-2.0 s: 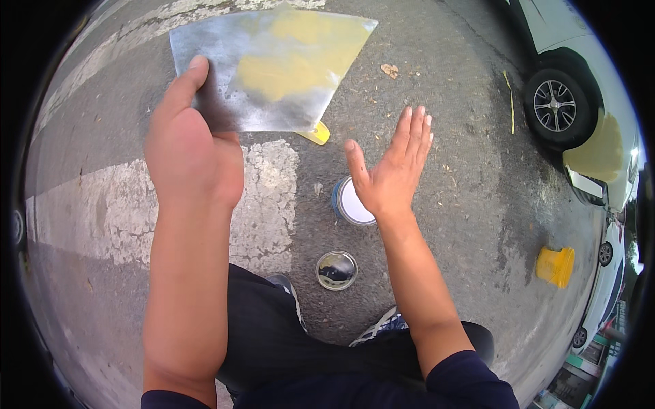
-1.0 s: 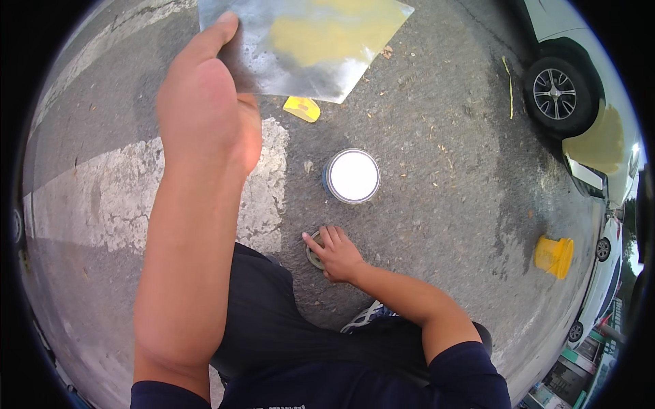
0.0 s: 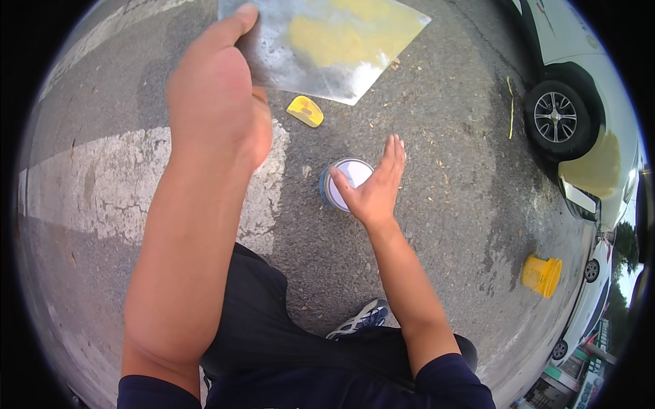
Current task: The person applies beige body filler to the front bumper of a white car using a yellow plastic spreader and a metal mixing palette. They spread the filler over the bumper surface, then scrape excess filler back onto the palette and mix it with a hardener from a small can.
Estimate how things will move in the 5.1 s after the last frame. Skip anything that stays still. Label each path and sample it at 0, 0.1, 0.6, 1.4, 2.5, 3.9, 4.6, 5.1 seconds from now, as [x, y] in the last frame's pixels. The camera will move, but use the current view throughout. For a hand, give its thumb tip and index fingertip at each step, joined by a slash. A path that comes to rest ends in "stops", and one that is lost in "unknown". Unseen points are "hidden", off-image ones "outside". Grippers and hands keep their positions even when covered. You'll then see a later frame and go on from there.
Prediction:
large metal mixing palette: [317, 46] [298, 40] [265, 36] [207, 46] [432, 160] [441, 214] stops
small metal scraper blade: hidden hidden hidden outside [439, 136] [465, 170] [449, 189] [456, 182]
yellow plastic spreader: [305, 111] [305, 111] [305, 111] [305, 111] [450, 175] [442, 186] [450, 160] [462, 159]
left hand: [239, 16]/[241, 15] [219, 16]/[220, 17] [196, 24]/[201, 20] [152, 51]/[162, 45] [384, 123]/[399, 124] [426, 187]/[424, 178] [424, 165]/[424, 145] [433, 170]/[441, 152]
right hand: [336, 176]/[394, 142] [343, 139]/[411, 108] [346, 146]/[394, 129] [326, 118]/[347, 110] [449, 163]/[434, 158] [483, 192]/[474, 184] [477, 180]/[462, 174] [478, 175]/[467, 171]

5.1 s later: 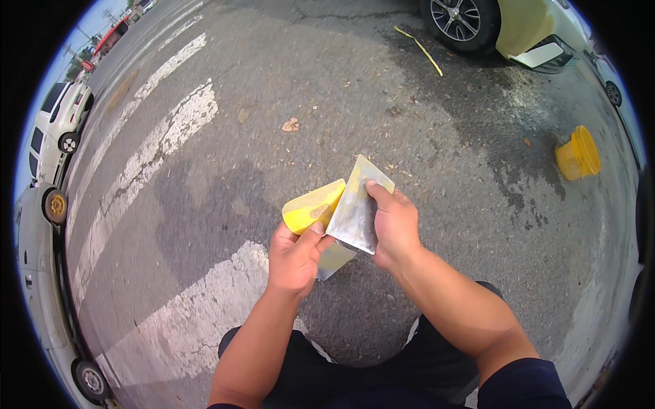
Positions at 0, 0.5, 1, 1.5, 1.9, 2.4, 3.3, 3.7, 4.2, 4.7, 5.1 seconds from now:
small metal scraper blade: [358, 207] [360, 200] [361, 198] [362, 197] [363, 195] [358, 198] [358, 204] [350, 211] [346, 216] [355, 203] [373, 191]
yellow plastic spreader: [313, 208] [317, 215] [314, 211] [311, 210] [314, 211] [308, 215] [316, 217] [321, 227] [327, 238] [330, 229] [316, 209]
left hand: [316, 225]/[318, 202] [328, 228]/[332, 203] [322, 227]/[326, 203] [316, 227]/[321, 202] [311, 222]/[325, 202] [303, 217]/[320, 204] [310, 223]/[323, 218] [316, 229]/[328, 230] [319, 234]/[331, 239] [320, 226]/[331, 228] [311, 212]/[315, 199]
right hand: [370, 183]/[366, 184] [373, 177]/[367, 181] [371, 173]/[368, 172] [369, 172]/[366, 169] [369, 172]/[367, 170] [357, 178]/[363, 174] [352, 192]/[368, 186] [345, 205]/[362, 192] [344, 215]/[360, 203] [356, 202]/[369, 189] [380, 167]/[381, 167]

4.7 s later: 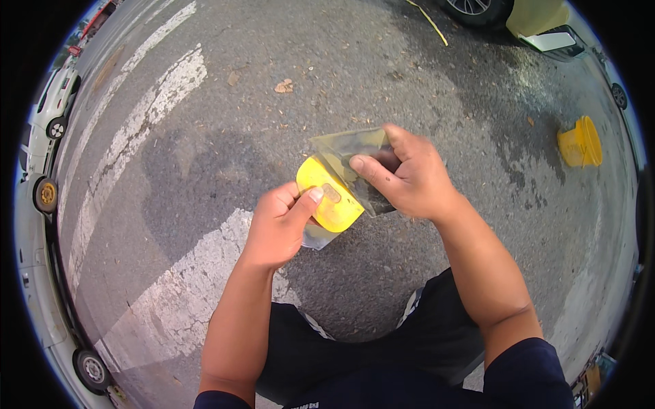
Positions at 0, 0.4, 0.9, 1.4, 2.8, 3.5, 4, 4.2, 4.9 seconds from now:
small metal scraper blade: [358, 166] [378, 153] [372, 156] [372, 157] [362, 163] [350, 177] [345, 186] [345, 189] [360, 175]
yellow plastic spreader: [329, 194] [312, 171] [322, 175] [323, 183] [323, 196] [323, 209] [324, 214] [325, 215] [324, 194]
left hand: [317, 191]/[329, 193] [307, 175]/[312, 160] [337, 186]/[340, 159] [350, 195]/[341, 163] [355, 206]/[342, 168] [353, 225]/[350, 180] [354, 232]/[350, 184] [354, 233]/[354, 181] [354, 225]/[348, 160]
right hand: [359, 164]/[374, 150] [386, 127]/[386, 128] [376, 131]/[379, 130] [368, 135]/[374, 132] [354, 149]/[362, 143] [346, 172]/[353, 155] [341, 184]/[347, 163] [341, 185]/[348, 165] [352, 154]/[351, 140]

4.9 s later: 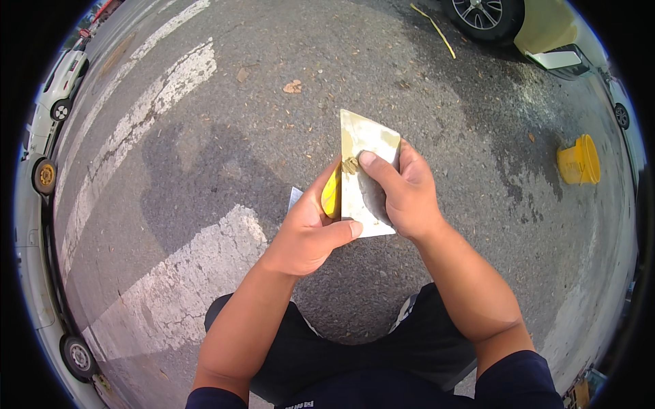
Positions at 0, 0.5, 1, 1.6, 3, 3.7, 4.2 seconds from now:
small metal scraper blade: [367, 177] [355, 187] [364, 174] [352, 190] [355, 172] [350, 177] [383, 160]
yellow plastic spreader: [332, 192] [325, 198] [329, 186] [319, 195] hidden hidden [332, 174]
left hand: [359, 224]/[356, 162] [357, 216]/[354, 164] [354, 214]/[354, 152] [349, 216]/[351, 160] [358, 215]/[357, 170] [357, 214]/[354, 166] [349, 197]/[342, 158]
right hand: [362, 155]/[361, 143] [347, 173]/[347, 156] [359, 154]/[360, 141] [345, 184]/[345, 158] [344, 170]/[365, 155] [341, 175]/[361, 162] [389, 132]/[395, 132]

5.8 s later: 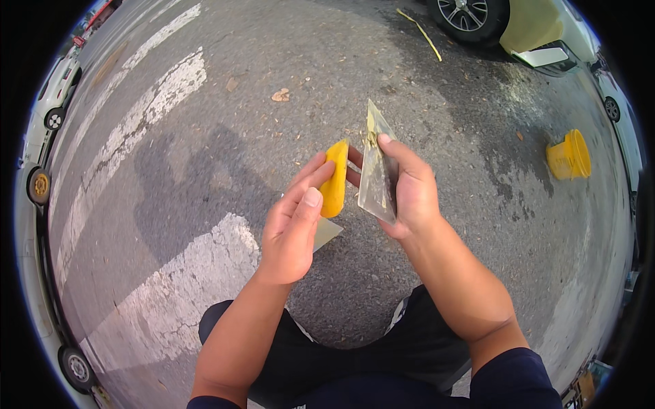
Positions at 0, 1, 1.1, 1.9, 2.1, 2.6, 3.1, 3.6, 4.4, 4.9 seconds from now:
small metal scraper blade: [377, 167] [351, 177] [351, 176] [357, 170] [352, 172] [344, 185] [353, 176] [355, 175] [347, 179] [347, 178]
yellow plastic spreader: [335, 179] [297, 181] [298, 182] [297, 180] [300, 188] [301, 195] [299, 181] [301, 179] [300, 186] [307, 191]
left hand: [324, 199]/[321, 158] [305, 190]/[289, 171] [305, 190]/[289, 172] [305, 192]/[296, 174] [313, 198]/[311, 174] [327, 204]/[320, 180] [310, 193]/[311, 176] [306, 191]/[308, 169] [312, 190]/[315, 176] [324, 200]/[324, 187]
right hand: [386, 135]/[364, 135] [362, 147]/[355, 150] [363, 147]/[355, 149] [366, 141]/[367, 139] [359, 145]/[363, 141] [343, 157]/[345, 152] [366, 146]/[363, 148] [352, 151]/[351, 148] [346, 153]/[349, 147] [347, 153]/[354, 149]

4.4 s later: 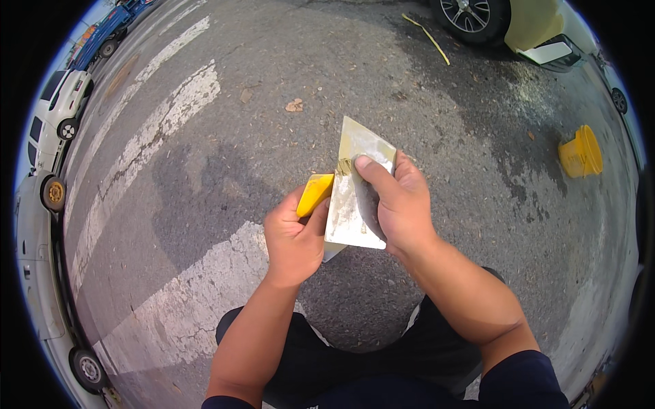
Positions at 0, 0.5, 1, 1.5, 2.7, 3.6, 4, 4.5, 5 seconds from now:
small metal scraper blade: [359, 186] [359, 185] [363, 180] [363, 181] [351, 204] [356, 221] [381, 189] stops
yellow plastic spreader: [315, 193] [321, 198] [324, 196] [326, 196] [291, 184] [287, 186] [287, 202] [291, 201] [295, 202]
left hand: [327, 198]/[329, 184] [338, 207]/[338, 194] [338, 207]/[334, 185] [341, 208]/[338, 179] [295, 192]/[292, 174] [296, 197]/[288, 184] [295, 211]/[282, 207] [295, 209]/[288, 207] [297, 208]/[291, 208]
right hand: [357, 161]/[360, 155] [358, 161]/[365, 157] [364, 156]/[368, 153] [364, 159]/[371, 153] [348, 174]/[339, 171] [344, 197]/[340, 192] [370, 168]/[369, 164] [377, 179]/[385, 175] [379, 181]/[386, 176]

